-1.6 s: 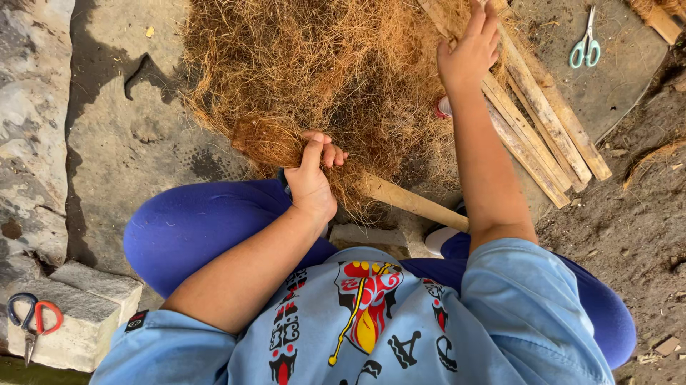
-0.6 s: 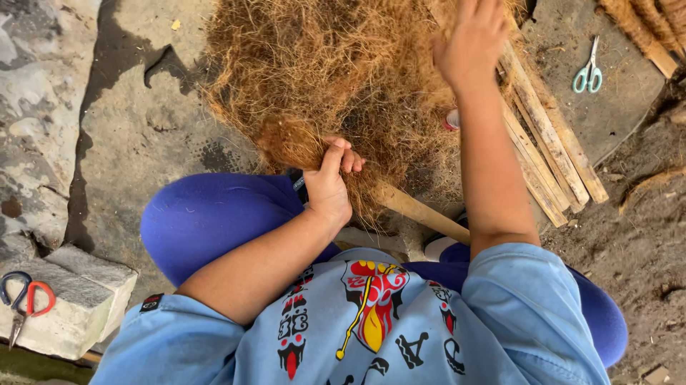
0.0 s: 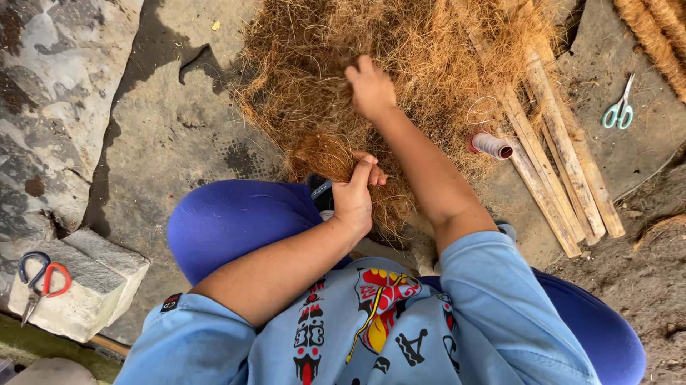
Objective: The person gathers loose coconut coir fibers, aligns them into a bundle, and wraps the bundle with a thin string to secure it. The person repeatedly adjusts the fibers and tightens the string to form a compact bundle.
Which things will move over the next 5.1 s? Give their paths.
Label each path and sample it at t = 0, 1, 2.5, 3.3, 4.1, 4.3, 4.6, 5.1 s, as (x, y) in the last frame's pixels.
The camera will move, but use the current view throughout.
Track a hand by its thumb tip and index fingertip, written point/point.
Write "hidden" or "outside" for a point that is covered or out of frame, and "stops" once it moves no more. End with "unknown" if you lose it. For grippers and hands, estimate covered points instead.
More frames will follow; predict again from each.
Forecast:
wooden stick wrapped in coir: (375, 190) (385, 197) (444, 165) (419, 135) (397, 152) (390, 154) (385, 156) (385, 158)
dark brown tuft of coir: hidden hidden (541, 129) (605, 67) (612, 33) (590, 70) (581, 96) (603, 96)
left hand: (369, 154)/(369, 155) (368, 157)/(368, 158) (475, 123)/(475, 105) (425, 73)/(418, 83) (391, 106)/(386, 107) (382, 109)/(380, 112) (375, 111)/(372, 113) (372, 111)/(369, 115)
right hand: (364, 88)/(337, 61) (448, 78)/(454, 51) (567, 153)/(545, 108) (616, 52)/(640, 67) (591, 33)/outside (583, 84)/(589, 35) (568, 116)/(579, 81) (640, 59)/(625, 79)

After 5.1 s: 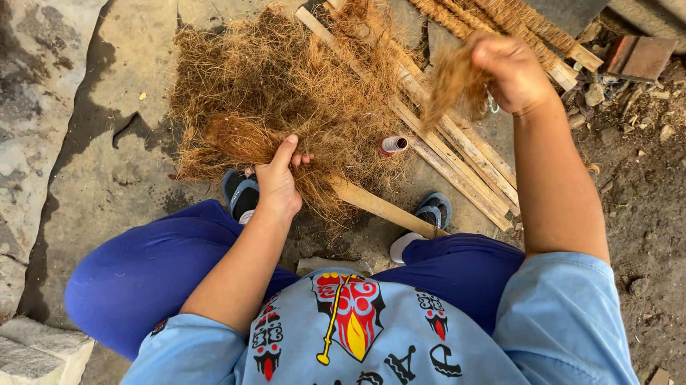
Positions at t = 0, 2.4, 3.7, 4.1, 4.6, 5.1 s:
wooden stick wrapped in coir: (316, 178) (323, 190) (331, 181) (333, 184) (326, 190) (321, 200)
fluffy golden clump of coir: hidden (356, 64) (362, 51) (345, 55) (271, 77) hidden
left hand: (294, 138)/(293, 143) (291, 144)/(291, 140) (300, 131)/(302, 124) (306, 137)/(307, 129) (294, 148)/(296, 143) (292, 161)/(295, 157)
right hand: (465, 49)/(464, 65) (346, 64)/(348, 47) (371, 64)/(358, 27) (341, 53)/(346, 22) (261, 97)/(263, 53) (336, 91)/(352, 70)

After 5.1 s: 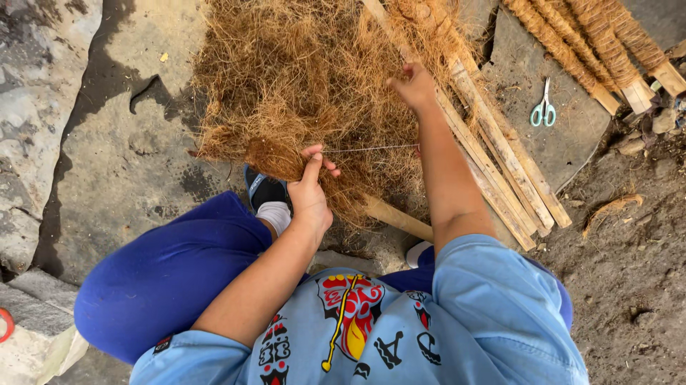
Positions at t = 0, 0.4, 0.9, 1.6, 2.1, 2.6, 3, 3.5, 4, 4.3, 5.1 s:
wooden stick wrapped in coir: (343, 195) (343, 193) (349, 191) (360, 180) (361, 180) (366, 185) (368, 182) (370, 186) (367, 186) (375, 181) (376, 174)
fluffy golden clump of coir: hidden (369, 79) (386, 54) (332, 80) (365, 101) (399, 63) (376, 88) hidden hidden hidden hidden
matted brown tuft of coir: hidden hidden hidden hidden hidden hidden hidden hidden hidden (355, 107) (416, 108)
left hand: (318, 149)/(322, 144) (322, 154)/(324, 148) (323, 145)/(325, 139) (338, 133)/(340, 123) (342, 130)/(342, 126) (350, 145)/(344, 132) (356, 146)/(354, 133) (351, 144)/(352, 131) (348, 140)/(347, 127) (362, 136)/(365, 126) (375, 133)/(376, 111)
right hand: (374, 73)/(395, 51) (364, 93)/(374, 72) (398, 53)/(406, 18) (373, 118)/(349, 105) (380, 83)/(362, 55) (390, 92)/(399, 59) (359, 73)/(360, 69) (403, 122)/(395, 104) (432, 71)/(457, 53) (354, 120)/(359, 125) (427, 134)/(446, 121)

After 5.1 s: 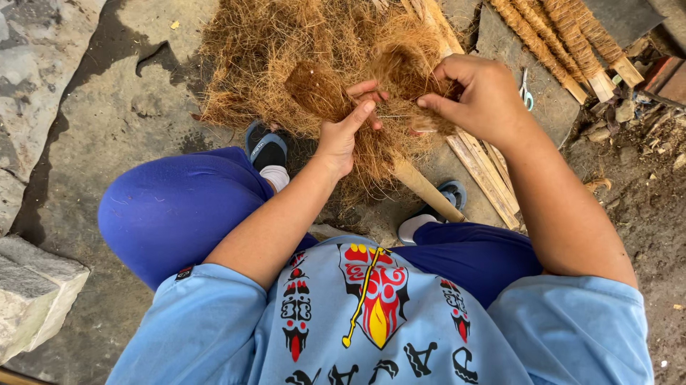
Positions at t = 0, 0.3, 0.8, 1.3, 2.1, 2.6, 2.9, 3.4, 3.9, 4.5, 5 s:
matted brown tuft of coir: (413, 77) (382, 89) (412, 106) (404, 101) (391, 102) (393, 104) (396, 99) (429, 84) (424, 145) (390, 143) (396, 149)
left hand: (375, 101)/(375, 85) (381, 108)/(379, 101) (384, 121)/(378, 110) (385, 120)/(380, 104) (374, 110)/(376, 110) (365, 103)/(368, 105) (374, 107)/(374, 103) (363, 99)/(372, 92) (353, 89)/(362, 89) (357, 97)/(374, 91) (363, 94)/(347, 67)
right hand: (423, 102)/(440, 90) (392, 119)/(395, 105) (430, 111)/(441, 103) (408, 116)/(418, 85) (407, 124)/(413, 102) (415, 126)/(414, 109) (401, 128)/(405, 58) (434, 89)/(440, 81) (437, 142)/(430, 131) (387, 158)/(393, 121) (394, 156)/(395, 119)

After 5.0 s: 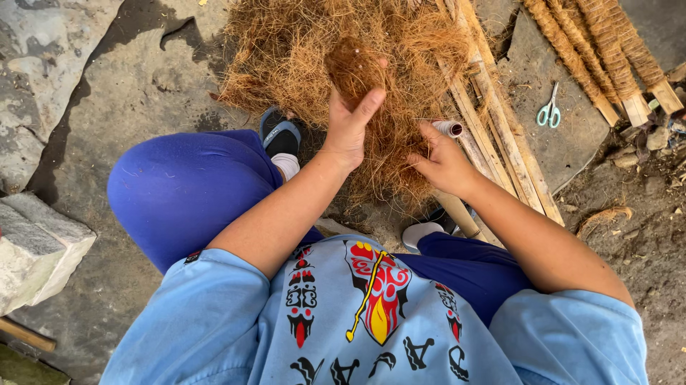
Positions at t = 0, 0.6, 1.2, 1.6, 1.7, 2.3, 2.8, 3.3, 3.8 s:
left hand: (382, 90)/(369, 61) (360, 72)/(359, 61) (368, 73)/(347, 49) (378, 60)/(373, 39) (376, 62)/(367, 28) (346, 70)/(364, 56) (363, 72)/(372, 62) (372, 81)/(378, 64) (376, 82)/(377, 76)
right hand: (406, 157)/(413, 119) (407, 164)/(408, 127) (407, 166)/(410, 129) (404, 165)/(406, 125) (405, 167)/(406, 132) (402, 165)/(399, 127) (403, 164)/(400, 129) (404, 164)/(402, 131) (397, 165)/(394, 136)

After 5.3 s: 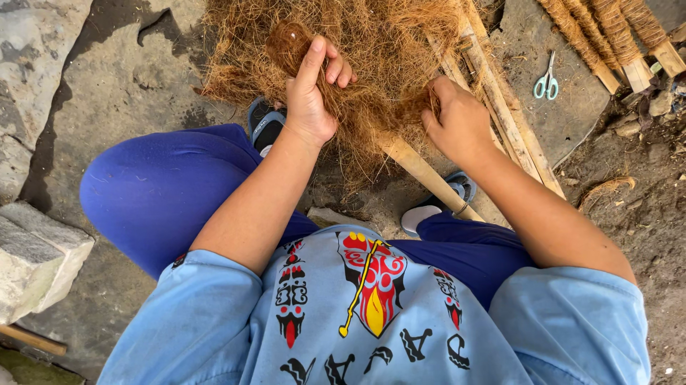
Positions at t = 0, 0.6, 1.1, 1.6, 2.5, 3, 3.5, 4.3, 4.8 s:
matted brown tuft of coir: (416, 109) (395, 123) (385, 131) (402, 142) (387, 140) (382, 132) (379, 133) (377, 130) (384, 120)
left hand: (319, 41)/(330, 60) (312, 34)/(326, 53) (311, 34)/(326, 52) (312, 32)/(328, 51) (310, 37)/(326, 50) (309, 37)/(325, 52) (309, 35)/(326, 50) (309, 32)/(326, 49) (330, 42)/(342, 47)
right hand: (426, 113)/(436, 97) (402, 139)/(399, 102) (372, 142)/(394, 124) (413, 128)/(405, 121) (406, 146)/(373, 100) (400, 136)/(391, 124) (388, 129)/(390, 109) (378, 123)/(385, 86) (376, 129)/(368, 91)

